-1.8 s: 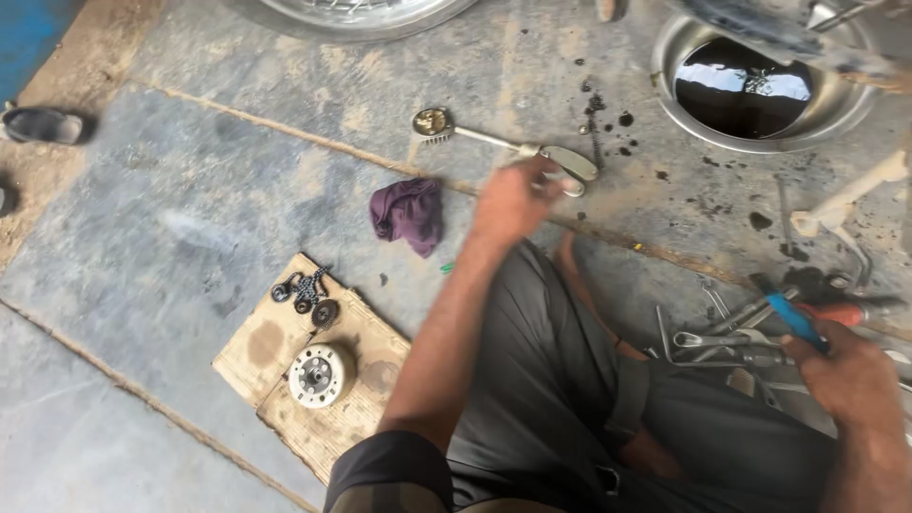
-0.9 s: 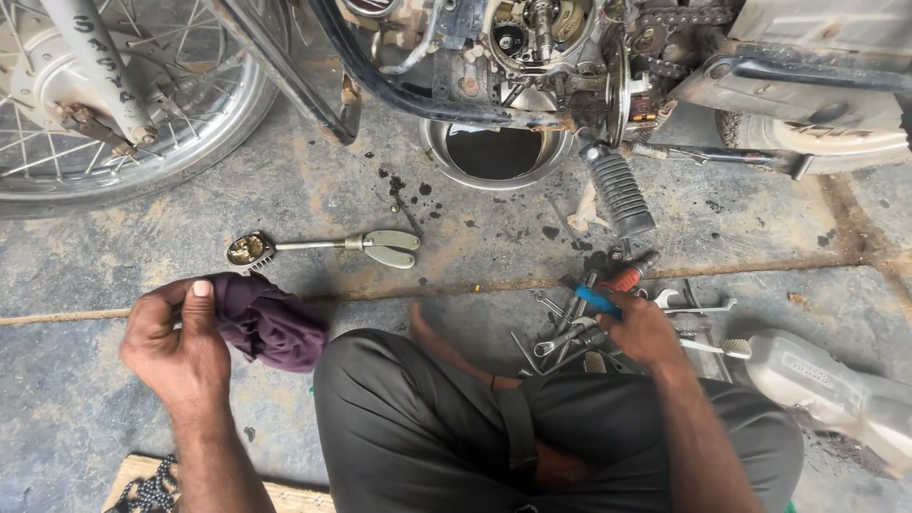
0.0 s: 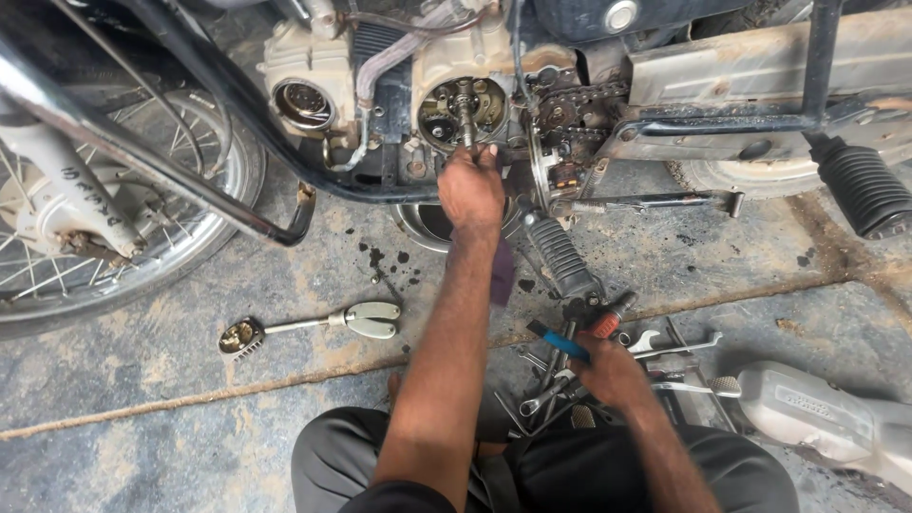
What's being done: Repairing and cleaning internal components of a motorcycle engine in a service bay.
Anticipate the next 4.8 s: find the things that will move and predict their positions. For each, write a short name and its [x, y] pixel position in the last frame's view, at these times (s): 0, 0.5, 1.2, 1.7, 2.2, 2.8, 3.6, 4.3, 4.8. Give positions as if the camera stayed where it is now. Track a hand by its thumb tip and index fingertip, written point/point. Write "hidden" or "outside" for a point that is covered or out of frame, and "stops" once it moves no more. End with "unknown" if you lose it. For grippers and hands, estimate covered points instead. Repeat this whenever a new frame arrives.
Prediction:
purple cloth rag: [503, 268] [473, 251] [520, 241] [525, 250] [515, 235] [503, 256] [498, 249] [514, 232] [507, 240]
left hand: [493, 149]/[485, 155] [501, 154]/[482, 157] [500, 166]/[484, 178] [501, 162]/[486, 180] [484, 166]/[500, 172] [498, 167]/[487, 175] [451, 183]/[468, 174] [481, 152]/[495, 153] [480, 163]/[500, 173]

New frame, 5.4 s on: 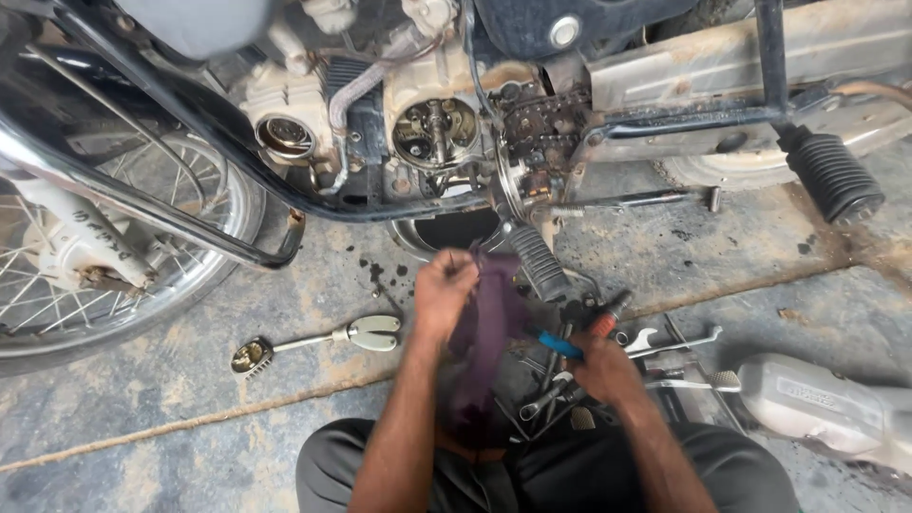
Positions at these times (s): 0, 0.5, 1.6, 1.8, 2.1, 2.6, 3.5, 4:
purple cloth rag: [489, 321] [498, 257] [501, 287] [504, 284] [496, 255] [453, 263] [451, 265] [454, 257]
blue-handled scraper blade: [559, 345] [564, 348] [571, 340] [573, 339] [578, 334] [579, 334] [560, 347] [554, 360]
left hand: [468, 265]/[475, 260] [460, 187]/[451, 198] [473, 190]/[468, 200] [466, 185]/[464, 196] [461, 201]/[465, 205] [422, 224]/[427, 216] [486, 189]/[481, 208] [507, 213]/[503, 210]
right hand: [571, 367]/[575, 354] [572, 367]/[577, 353] [575, 361]/[583, 343] [576, 359]/[584, 342] [580, 355]/[586, 342] [582, 352]/[589, 338] [571, 369]/[578, 351] [564, 380]/[568, 362]

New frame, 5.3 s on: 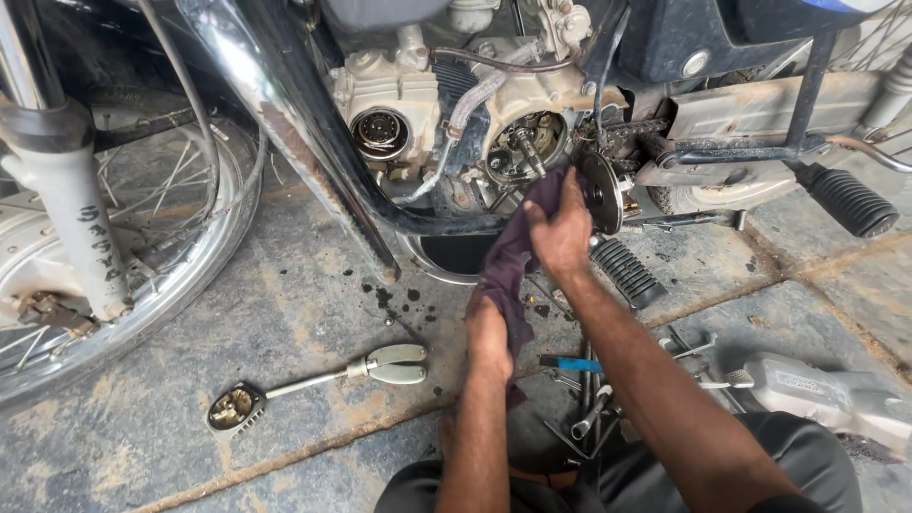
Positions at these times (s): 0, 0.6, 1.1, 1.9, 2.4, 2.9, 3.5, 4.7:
purple cloth rag: [513, 259] [523, 264] [535, 278] [539, 311] [534, 283] [534, 284] [535, 271] [538, 275]
left hand: [485, 288]/[495, 277] [505, 281]/[520, 281] [503, 274]/[506, 283] [526, 303]/[530, 293] [534, 292]/[538, 288] [535, 298]/[531, 283] [541, 303]/[535, 284] [550, 328]/[548, 310]
right hand: [531, 201]/[578, 163] [516, 193]/[569, 178] [530, 198]/[593, 169] [566, 260]/[592, 261] [509, 215]/[551, 173] [527, 218]/[560, 171] [527, 221]/[568, 163] [564, 262]/[574, 229]

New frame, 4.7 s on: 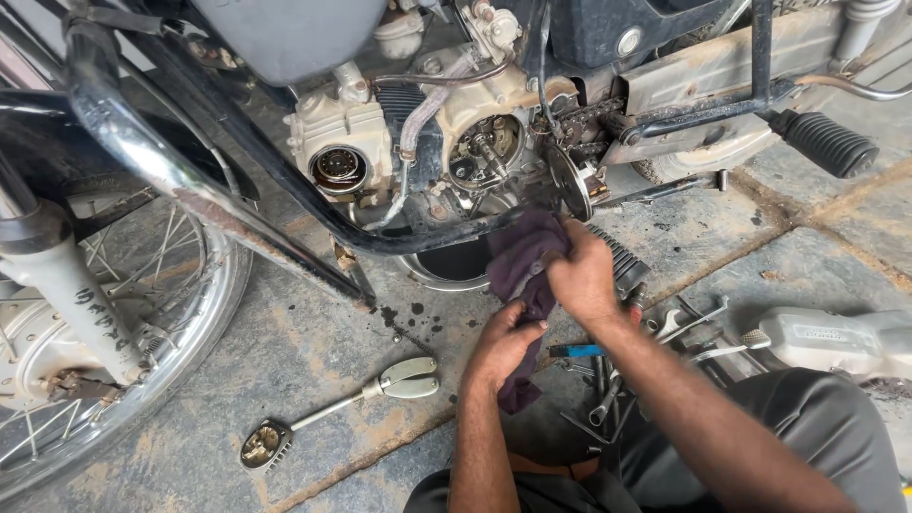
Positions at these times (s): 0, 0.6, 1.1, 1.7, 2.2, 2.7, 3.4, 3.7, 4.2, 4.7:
purple cloth rag: [524, 271] [517, 268] [514, 266] [521, 275] [534, 285] [531, 294] [519, 272] [514, 259] [518, 264] [532, 284]
left hand: [546, 322]/[543, 303] [525, 299]/[522, 290] [528, 302]/[509, 278] [534, 303]/[521, 279] [539, 300]/[526, 274] [547, 311]/[539, 279] [537, 304]/[524, 277] [530, 299]/[519, 278] [540, 304]/[538, 285] [552, 326]/[549, 308]
right hand: [547, 255]/[552, 220] [531, 234]/[534, 211] [516, 218]/[513, 198] [511, 207]/[531, 208] [519, 212]/[521, 199] [533, 256]/[525, 243] [516, 204]/[517, 185] [508, 195]/[519, 190] [515, 199]/[528, 201] [551, 244]/[550, 243]

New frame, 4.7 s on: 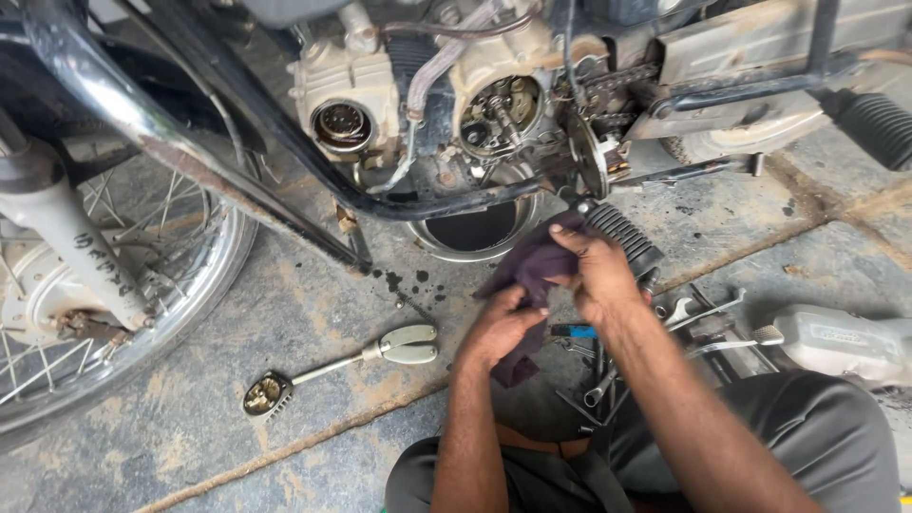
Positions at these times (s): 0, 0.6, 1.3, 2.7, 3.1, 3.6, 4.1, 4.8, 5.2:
purple cloth rag: [533, 271] [516, 229] [532, 270] [520, 234] [533, 266] [519, 248] [515, 242] [524, 270] [547, 323]
left hand: [550, 316]/[549, 297] [542, 285]/[540, 270] [545, 286]/[547, 278] [544, 287]/[547, 282] [542, 286]/[548, 283] [538, 282]/[542, 276] [527, 276]/[532, 271] [527, 285]/[531, 275] [535, 297]/[535, 279]
right hand: [556, 231]/[555, 230] [538, 150]/[519, 160] [530, 193]/[538, 166] [513, 163]/[510, 169] [526, 193]/[543, 186] [513, 179]/[530, 176] [525, 176]/[535, 182] [539, 203]/[555, 200] [579, 296]/[582, 312]

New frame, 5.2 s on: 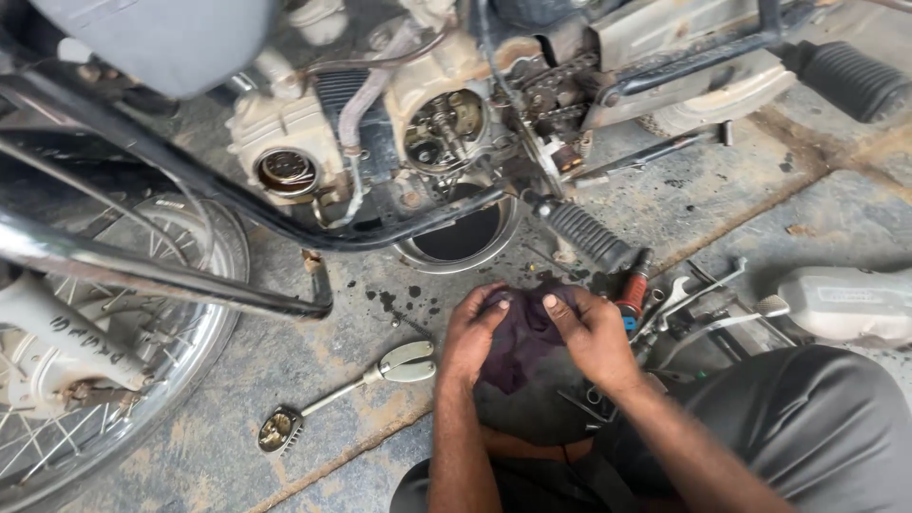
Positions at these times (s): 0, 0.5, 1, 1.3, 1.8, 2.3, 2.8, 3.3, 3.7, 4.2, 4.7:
purple cloth rag: [522, 331] [517, 290] [502, 276] [500, 273] [500, 282] [498, 264] [491, 266] [475, 249] [485, 259] [493, 273] [502, 273]
left hand: [507, 305]/[509, 286] [529, 323]/[528, 304] [525, 302]/[522, 293] [519, 305]/[516, 300] [512, 307]/[513, 304] [522, 317]/[500, 298] [520, 312]/[496, 297] [512, 311]/[509, 300] [510, 310]/[505, 304] [516, 310]/[511, 305] [519, 316]/[495, 296]
right hand: [548, 301]/[556, 317] [548, 281]/[547, 309] [482, 190]/[487, 186] [481, 192]/[484, 178] [500, 218]/[497, 198] [490, 188]/[495, 183] [491, 191]/[483, 170] [498, 164]/[498, 168] [489, 173]/[491, 173] [476, 203]/[478, 191] [513, 225]/[516, 209]

